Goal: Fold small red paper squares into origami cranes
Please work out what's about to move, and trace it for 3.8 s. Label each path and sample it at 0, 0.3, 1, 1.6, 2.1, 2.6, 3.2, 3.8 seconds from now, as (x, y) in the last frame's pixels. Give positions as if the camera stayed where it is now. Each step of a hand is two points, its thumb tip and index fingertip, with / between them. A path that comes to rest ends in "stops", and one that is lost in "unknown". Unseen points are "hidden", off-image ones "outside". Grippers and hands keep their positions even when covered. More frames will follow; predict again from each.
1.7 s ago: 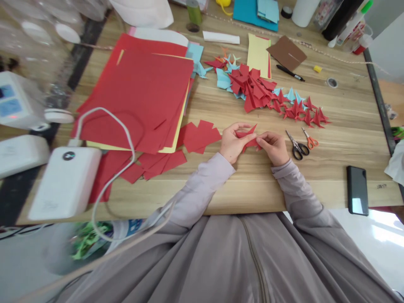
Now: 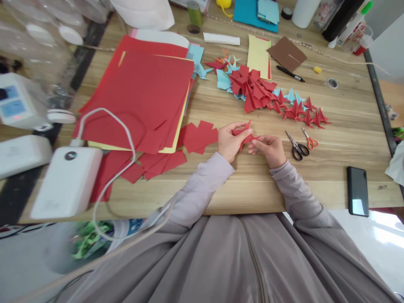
red origami crane: (244, 134) (248, 131) (247, 128) (248, 130) (251, 132) (253, 133) (252, 133) (251, 134)
left hand: (253, 130)/(248, 123) (258, 138)/(244, 116) (252, 133)/(242, 116) (254, 135)/(247, 122) (258, 141)/(252, 122) (248, 140)/(254, 124) (256, 140)/(255, 132) (258, 143)/(256, 139)
right hand: (251, 141)/(252, 143) (255, 138)/(257, 143) (259, 137)/(255, 137) (256, 139)/(256, 141) (258, 137)/(260, 144) (265, 132)/(262, 139) (258, 139)/(262, 132) (258, 139)/(258, 137)

